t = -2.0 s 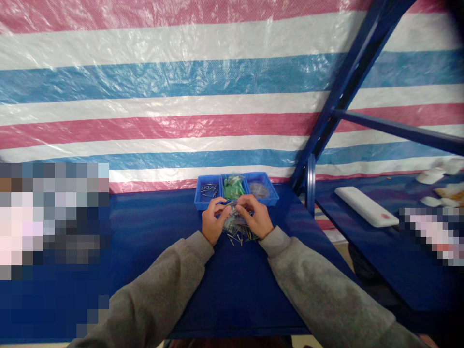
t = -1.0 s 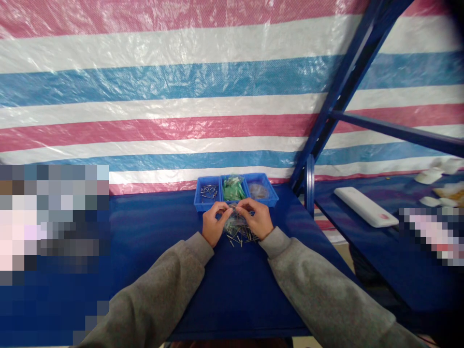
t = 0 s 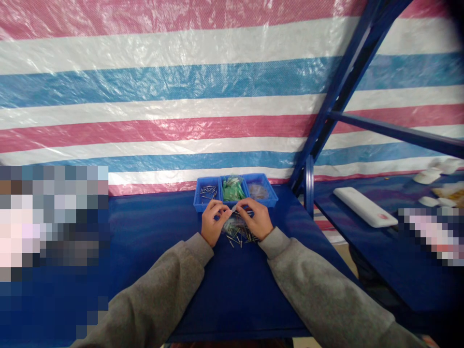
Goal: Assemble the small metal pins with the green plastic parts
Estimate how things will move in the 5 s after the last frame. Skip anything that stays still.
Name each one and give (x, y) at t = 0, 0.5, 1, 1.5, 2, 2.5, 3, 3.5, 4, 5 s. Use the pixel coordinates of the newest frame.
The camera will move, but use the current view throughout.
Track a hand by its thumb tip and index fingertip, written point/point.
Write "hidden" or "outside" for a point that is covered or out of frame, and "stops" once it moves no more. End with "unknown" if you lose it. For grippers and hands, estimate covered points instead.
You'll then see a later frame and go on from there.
small clear plastic bag: (233, 210) (230, 208) (233, 208) (232, 207) (232, 208) (230, 208) (230, 207) (232, 209) (231, 210) (255, 190)
left hand: (231, 211)/(230, 212) (229, 210)/(224, 203) (228, 209)/(232, 209) (230, 211)/(227, 208) (229, 211)/(230, 208) (228, 210)/(231, 207) (226, 210)/(227, 204) (229, 212)/(229, 208) stops
right hand: (239, 207)/(237, 208) (239, 210)/(232, 209) (239, 207)/(237, 207) (240, 208)/(235, 209) (238, 208)/(234, 209) (234, 211)/(233, 212) (234, 212)/(233, 211) (236, 213)/(235, 213) (236, 213)/(234, 213) (256, 193)/(258, 186)

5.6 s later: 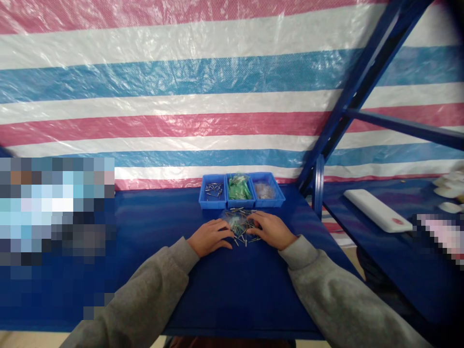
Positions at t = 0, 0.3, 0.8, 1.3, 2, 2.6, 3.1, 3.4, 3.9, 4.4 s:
small metal pin: hidden (244, 224) (236, 208) (236, 202) (238, 205) (237, 207) (240, 201) (240, 203) (236, 208) (236, 207)
left hand: (233, 249)/(235, 239) (234, 244)/(234, 238) (229, 208)/(231, 202) (232, 206)/(234, 204) (235, 208)/(234, 206) (233, 208)/(234, 208) (234, 208)/(236, 206) (234, 208)/(235, 208) (233, 208)/(233, 205) (233, 207)/(232, 214)
right hand: (248, 231)/(247, 222) (246, 224)/(247, 223) (240, 209)/(243, 212) (238, 202)/(239, 203) (243, 205)/(240, 207) (243, 207)/(241, 209) (249, 201)/(245, 204) (248, 203)/(244, 205) (241, 210)/(240, 213) (241, 209)/(239, 212)

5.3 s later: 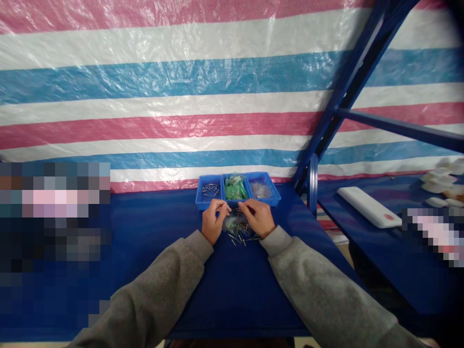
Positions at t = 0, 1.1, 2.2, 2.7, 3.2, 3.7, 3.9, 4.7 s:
small metal pin: (233, 205) (233, 208) (232, 210) (232, 207) (234, 201) (230, 206) (230, 208) (208, 183)
left hand: (226, 207)/(228, 206) (231, 210)/(232, 205) (229, 208)/(228, 206) (228, 207)/(226, 208) (226, 205)/(230, 202) (228, 208)/(228, 203) (230, 209)/(229, 203) (219, 197)/(221, 190)
right hand: (241, 205)/(242, 213) (239, 208)/(236, 211) (236, 212)/(235, 215) (238, 209)/(237, 215) (242, 205)/(241, 210) (236, 212)/(232, 210) (237, 211)/(234, 213) (236, 214)/(236, 215)

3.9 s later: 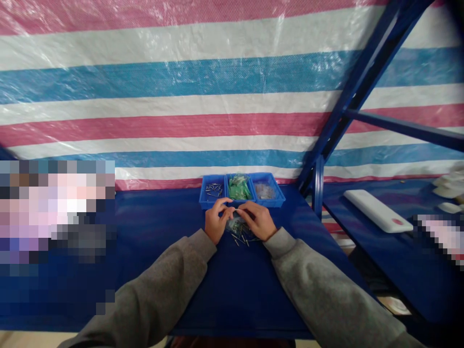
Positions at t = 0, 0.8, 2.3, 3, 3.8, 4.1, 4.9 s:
small metal pin: (233, 208) (212, 183) hidden hidden hidden hidden hidden
left hand: (233, 209)/(232, 203) (223, 197)/(225, 190) (233, 209)/(234, 201) (235, 211)/(236, 210) (235, 210)/(236, 211) (234, 211)/(234, 213) (235, 210)/(236, 210)
right hand: (240, 211)/(237, 213) (239, 215)/(239, 215) (247, 203)/(243, 204) (242, 207)/(241, 208) (241, 208)/(240, 205) (241, 209)/(239, 211) (242, 209)/(241, 212)

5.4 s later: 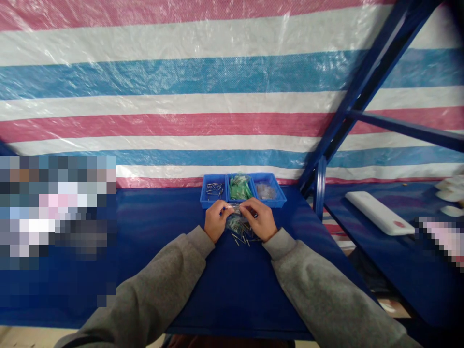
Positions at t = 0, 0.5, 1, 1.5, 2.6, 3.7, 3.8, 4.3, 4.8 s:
left hand: (233, 209)/(232, 212) (235, 210)/(236, 212) (232, 208)/(229, 201) (236, 210)/(235, 209) (235, 210)/(232, 204) (233, 208)/(232, 211) (234, 208)/(233, 214) (237, 212)/(237, 212) (234, 209)/(235, 220)
right hand: (242, 209)/(240, 211) (243, 208)/(242, 210) (242, 212)/(237, 207) (243, 208)/(242, 208) (243, 208)/(242, 201) (243, 211)/(237, 208) (242, 210)/(238, 210) (242, 210)/(241, 211) (245, 210)/(237, 207)

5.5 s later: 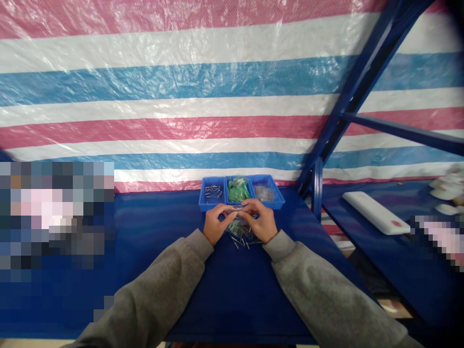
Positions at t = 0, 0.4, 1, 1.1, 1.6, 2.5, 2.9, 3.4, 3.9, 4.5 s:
left hand: (237, 214)/(237, 211) (232, 210)/(233, 222) (234, 213)/(234, 213) (232, 210)/(233, 208) (232, 211)/(231, 200) (232, 210)/(235, 208) (233, 210)/(230, 201) (234, 211)/(234, 209) (232, 210)/(228, 201) (233, 211)/(228, 201)

